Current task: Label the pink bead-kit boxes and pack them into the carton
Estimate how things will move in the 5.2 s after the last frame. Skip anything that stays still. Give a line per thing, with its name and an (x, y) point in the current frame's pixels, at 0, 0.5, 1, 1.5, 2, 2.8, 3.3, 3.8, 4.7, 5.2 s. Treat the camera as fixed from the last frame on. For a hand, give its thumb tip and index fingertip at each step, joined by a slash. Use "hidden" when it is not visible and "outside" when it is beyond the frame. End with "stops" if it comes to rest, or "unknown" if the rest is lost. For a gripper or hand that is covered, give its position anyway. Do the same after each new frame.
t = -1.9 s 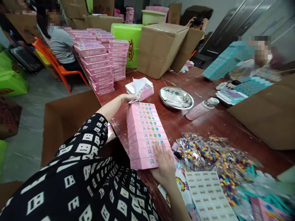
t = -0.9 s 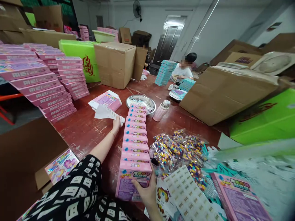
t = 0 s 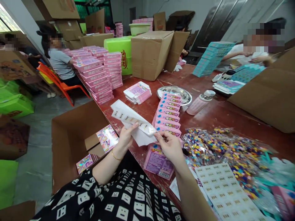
white label sheet: (135, 123) (150, 124) (146, 130) (142, 122) (137, 121) (135, 120) (129, 119) (142, 162) (146, 152) (145, 143)
left hand: (139, 123)/(137, 119) (134, 117)/(129, 107) (129, 116)/(130, 119) (115, 126)/(134, 119) (146, 122)/(144, 120) (149, 122)/(147, 122) (138, 124)/(142, 118) (149, 175)/(154, 159) (153, 155)/(159, 150) (151, 144)/(152, 144)
right hand: (152, 132)/(153, 137) (171, 136)/(169, 136) (173, 127)/(173, 131) (162, 127)/(161, 133) (161, 132)/(160, 131) (153, 124)/(164, 112) unknown

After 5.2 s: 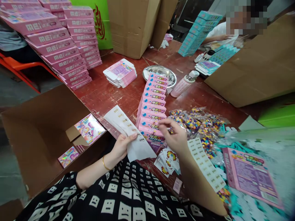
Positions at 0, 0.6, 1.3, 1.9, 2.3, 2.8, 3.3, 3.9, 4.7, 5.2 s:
white label sheet: (130, 134) (132, 129) (133, 128) (133, 128) (127, 129) (125, 127) (133, 133) (185, 170) (182, 166) (142, 145)
left hand: (137, 135)/(138, 134) (140, 129)/(141, 127) (137, 123)/(135, 120) (139, 122)/(135, 119) (129, 117)/(125, 114) (127, 116)/(124, 114) (135, 123)/(132, 121) (204, 172)/(188, 154) (194, 160)/(186, 150) (141, 128)/(138, 128)
right hand: (157, 125)/(157, 123) (151, 136)/(150, 137) (145, 131)/(154, 115) (147, 127)/(156, 112) (161, 114)/(169, 102) (157, 106)/(158, 105) (168, 105)/(169, 100) (199, 182)/(192, 184) (203, 172)/(244, 173) (173, 103)/(183, 91)

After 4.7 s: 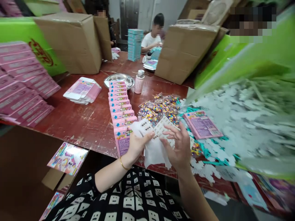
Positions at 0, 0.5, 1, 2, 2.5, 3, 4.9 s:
white label sheet: (150, 141) (115, 142) (102, 139) (105, 140) (114, 139) (116, 144) (124, 142)
left hand: (154, 132)/(149, 128) (107, 129)/(108, 130) (94, 125)/(92, 124) (95, 125)/(95, 126) (108, 129)/(107, 130) (110, 128)/(108, 133) unknown
right hand: (162, 137)/(176, 123) (129, 100)/(131, 88) (119, 99)/(119, 93) (118, 92)/(120, 88) (115, 135)/(117, 138) (119, 131)/(115, 123) (126, 146)/(130, 141)

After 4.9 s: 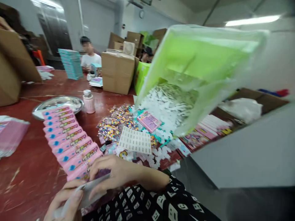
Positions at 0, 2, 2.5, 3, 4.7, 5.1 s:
white label sheet: (83, 195) outside outside (46, 163) hidden hidden
right hand: (88, 199)/(92, 187) (56, 114)/(62, 113) (46, 122)/(50, 120) (49, 185)/(54, 168) (157, 172)/(157, 169) (148, 186)/(147, 186)

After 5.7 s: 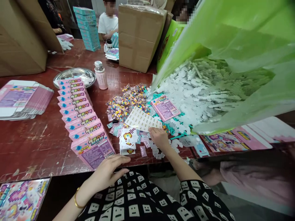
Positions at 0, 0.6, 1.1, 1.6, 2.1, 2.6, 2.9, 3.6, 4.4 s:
white label sheet: (143, 120) (140, 153) (129, 119) (142, 129) (138, 138) (129, 128) (127, 122) (119, 121) (92, 131)
left hand: (126, 169)/(131, 161) (133, 144)/(136, 143) (126, 129)/(123, 121) (125, 135)/(113, 118) (115, 133)/(115, 130) (124, 147)/(132, 130) (148, 134)/(138, 123) (133, 127)/(124, 119) (99, 133)/(92, 128)
right hand: (151, 131)/(149, 130) (174, 141)/(168, 136) (157, 152)/(155, 137) (171, 139)/(174, 133) (171, 134)/(170, 134) (168, 138)/(163, 141) (158, 146)/(155, 147) (150, 141)/(150, 138) (113, 134)/(118, 117)

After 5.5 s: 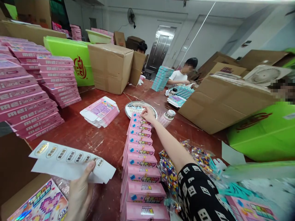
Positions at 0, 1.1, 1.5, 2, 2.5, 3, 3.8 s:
white label sheet: (73, 163) outside outside outside stops
single pink bead-kit box: (251, 211) (251, 211) (251, 211) (251, 211) outside outside outside
right hand: (141, 115)/(142, 107) outside outside outside outside outside outside

